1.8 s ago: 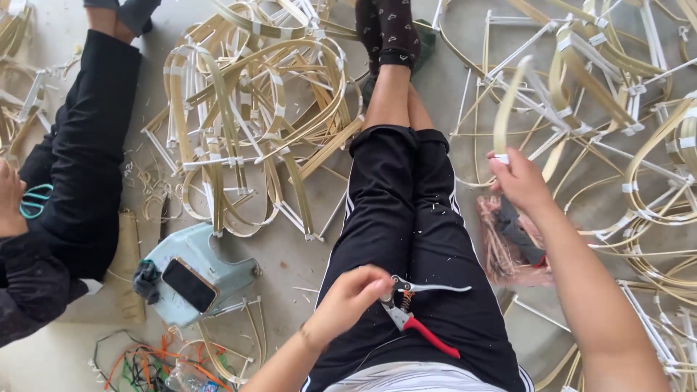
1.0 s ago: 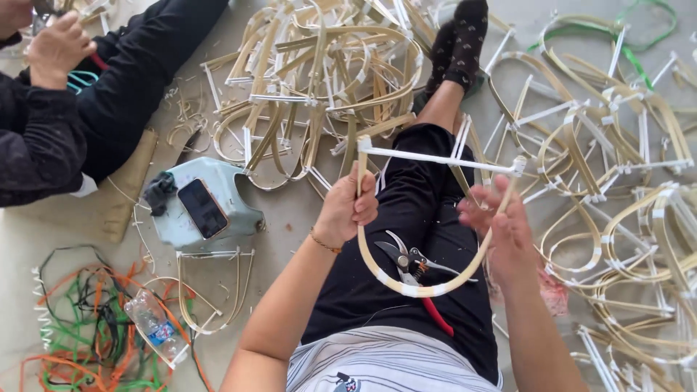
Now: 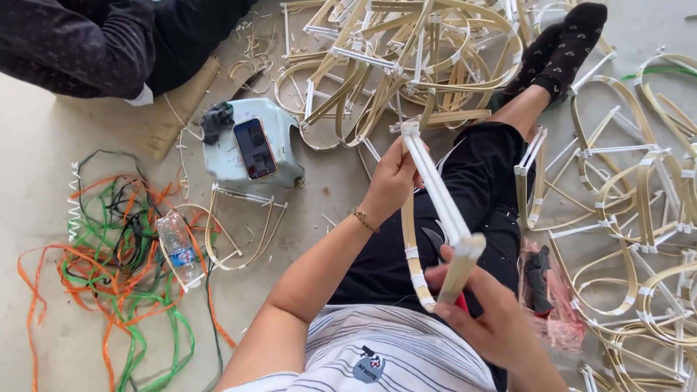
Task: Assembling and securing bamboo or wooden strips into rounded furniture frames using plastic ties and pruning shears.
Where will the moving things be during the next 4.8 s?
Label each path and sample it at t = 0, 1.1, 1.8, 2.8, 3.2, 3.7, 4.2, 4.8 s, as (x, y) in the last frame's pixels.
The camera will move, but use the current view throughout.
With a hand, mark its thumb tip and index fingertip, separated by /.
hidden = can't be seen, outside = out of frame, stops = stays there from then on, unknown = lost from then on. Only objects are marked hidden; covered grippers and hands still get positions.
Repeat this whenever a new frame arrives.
red-handled pruning shears: (453, 272) (517, 288) (528, 280) (491, 287) (487, 274) (504, 257) (565, 247) (544, 247)
U-shaped bamboo frame with white crossbar: (433, 226) (394, 288) (401, 313) (414, 325) (423, 302) (469, 268) (461, 223) (436, 300)
left hand: (416, 148)/(424, 149) (457, 220)/(469, 212) (455, 233)/(468, 223) (464, 244)/(469, 249) (467, 239)/(473, 240) (470, 232)/(480, 233) (460, 159)/(465, 149) (478, 242)/(490, 233)
right hand: (443, 300)/(447, 271) (514, 316)/(502, 285) (482, 315)/(483, 296) (480, 321)/(488, 265) (472, 313)/(480, 270) (499, 287)/(498, 281) (532, 265)/(534, 252) (523, 265)/(530, 232)

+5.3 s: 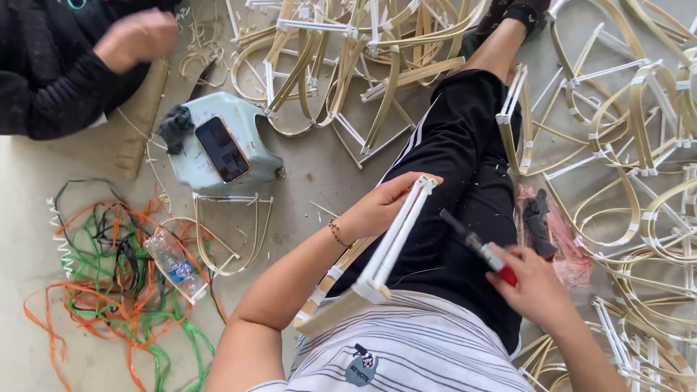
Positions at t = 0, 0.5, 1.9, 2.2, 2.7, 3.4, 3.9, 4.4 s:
red-handled pruning shears: (485, 253) (554, 253) (469, 259) (467, 255) (439, 237) (452, 241) stops
U-shaped bamboo frame with white crossbar: (365, 264) (377, 301) (364, 308) (364, 301) (423, 206) (482, 160) (426, 35) outside
U-shaped bamboo frame with white crossbar: (515, 120) (515, 120) (515, 120) (515, 120) (515, 120) (515, 120) (515, 120) (542, 139)
left hand: (422, 194)/(441, 184) (444, 215)/(465, 211) (430, 225)/(446, 217) (427, 227)/(442, 221) (384, 129)/(395, 112) (394, 154)/(400, 136) (366, 76)/(337, 60) (436, 162)/(439, 170)
right hand: (489, 274)/(495, 247) (507, 282)/(509, 264) (471, 294)/(484, 237) (468, 282)/(479, 236) (458, 258)/(462, 222) (470, 235)/(473, 221) (548, 170)/(554, 154) (545, 177)/(553, 175)

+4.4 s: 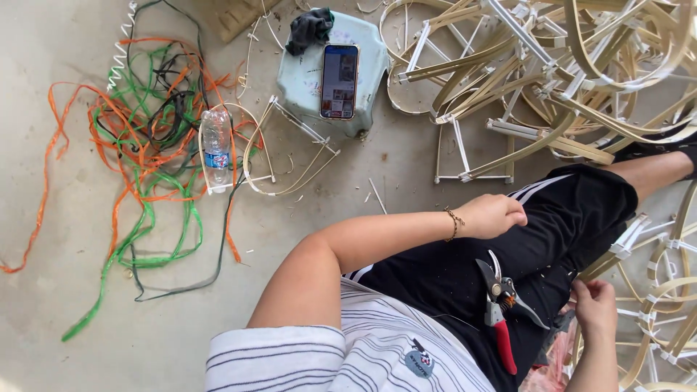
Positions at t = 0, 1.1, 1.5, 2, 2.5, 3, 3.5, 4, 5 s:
U-shaped bamboo frame with white crossbar: (612, 253) (645, 263) (602, 273) (607, 275) (598, 256) (587, 286) (578, 274) (543, 252) (517, 283)
left hand: (527, 217)/(518, 224) (477, 203)/(486, 184) (338, 117)/(318, 106) (337, 87)/(334, 97) (511, 204)/(529, 192) (537, 234)/(559, 205) (541, 177)/(555, 155) (550, 198)/(576, 181) (529, 341)/(531, 325)
right hand: (577, 282)/(583, 284) (635, 354)/(657, 333) (667, 351)/(641, 333) (645, 356)/(648, 341) (590, 315)/(608, 293) (572, 308)/(588, 284) (549, 329)/(592, 309) (602, 304)/(591, 284) (522, 345)/(516, 374)

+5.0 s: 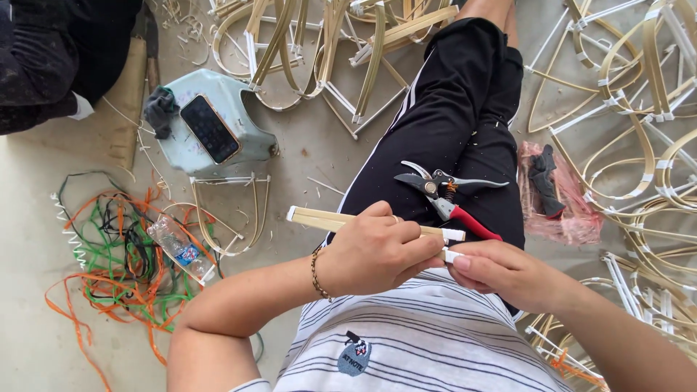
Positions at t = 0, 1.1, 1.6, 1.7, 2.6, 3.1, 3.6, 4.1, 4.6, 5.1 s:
red-handled pruning shears: (446, 197) (471, 194) (480, 236) (485, 240) (485, 207) (472, 190) (470, 205) (466, 196) (460, 215) (462, 205)
U-shaped bamboo frame with white crossbar: (376, 231) (340, 221) (393, 296) (400, 296) (376, 242) (391, 235) (362, 231) (360, 253) outside hidden
left hand: (438, 265)/(433, 249) (386, 133)/(402, 108) (435, 200)/(447, 194) (442, 205)/(454, 199) (419, 170)/(425, 180) (375, 207)/(404, 183) (397, 178)/(410, 178) (397, 164)/(414, 153) outside (447, 159)/(443, 124)
right hand: (458, 262)/(473, 290) (471, 226)/(475, 192) (474, 283)/(476, 217) (479, 286)/(481, 221) (471, 231)/(472, 216) (462, 211)/(451, 188) (476, 227)/(482, 191) (480, 226)/(486, 194) (484, 231)/(482, 209) (551, 281)/(556, 282)

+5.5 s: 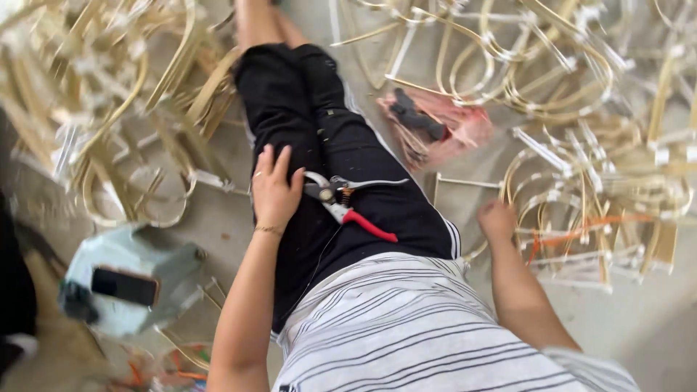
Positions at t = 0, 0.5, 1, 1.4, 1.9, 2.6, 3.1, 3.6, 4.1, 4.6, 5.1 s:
red-handled pruning shears: (344, 204) (344, 204) (344, 204) (344, 204) (344, 204) (344, 204) (375, 184) (380, 236) (369, 224) (369, 229) (364, 218)
U-shaped bamboo frame with white crossbar: (466, 212) (458, 229) (322, 191) (322, 147) (302, 229) (295, 202) (202, 340) (290, 360) (304, 340) (309, 320) (297, 287)
left hand: (304, 171)/(290, 148) (307, 171)/(295, 146) (249, 160)/(278, 158) (283, 194)/(279, 169) (232, 172)/(235, 158) (219, 184)/(212, 171) (222, 211)/(240, 187) (302, 229)/(316, 227) (309, 226)/(321, 213) (322, 225)/(337, 221) (323, 216)/(337, 214)
right hand: (480, 215)/(485, 213) (483, 214)/(491, 205) (401, 230)/(389, 225) (408, 159)/(402, 113) (378, 237)/(367, 236) (371, 219)/(365, 178) (396, 212)/(384, 184) (390, 267)/(381, 253) (386, 269)/(355, 211) (384, 266)/(363, 218) (377, 248)/(364, 223)

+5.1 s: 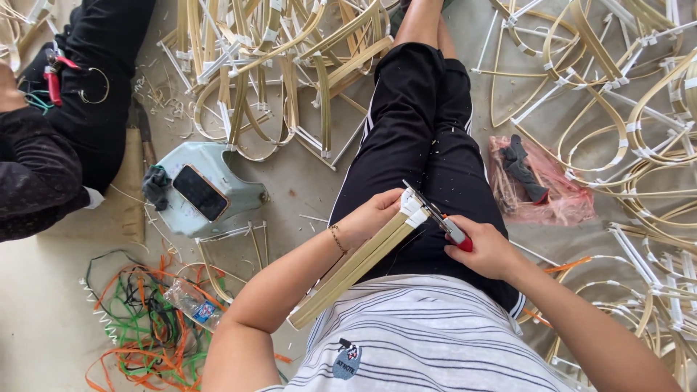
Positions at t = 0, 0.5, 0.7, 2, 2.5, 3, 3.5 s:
red-handled pruning shears: (442, 222) (460, 233) (468, 219) (507, 212) (468, 229) (457, 231) (448, 227)
U-shaped bamboo frame with white crossbar: (365, 256) (376, 250) (341, 244) (367, 291) (356, 291) (380, 303) (369, 290)
left hand: (407, 204)/(419, 208) (426, 215)/(436, 215) (411, 207)/(422, 204) (405, 197)/(419, 205) (405, 200)/(415, 207) (412, 207)/(428, 198) (411, 207)/(424, 202)
right hand: (447, 254)/(442, 226) (459, 267)/(455, 245) (463, 247)/(466, 237) (472, 260)/(465, 231) (458, 270)/(448, 240) (462, 272)/(457, 208) (457, 261)/(456, 215)

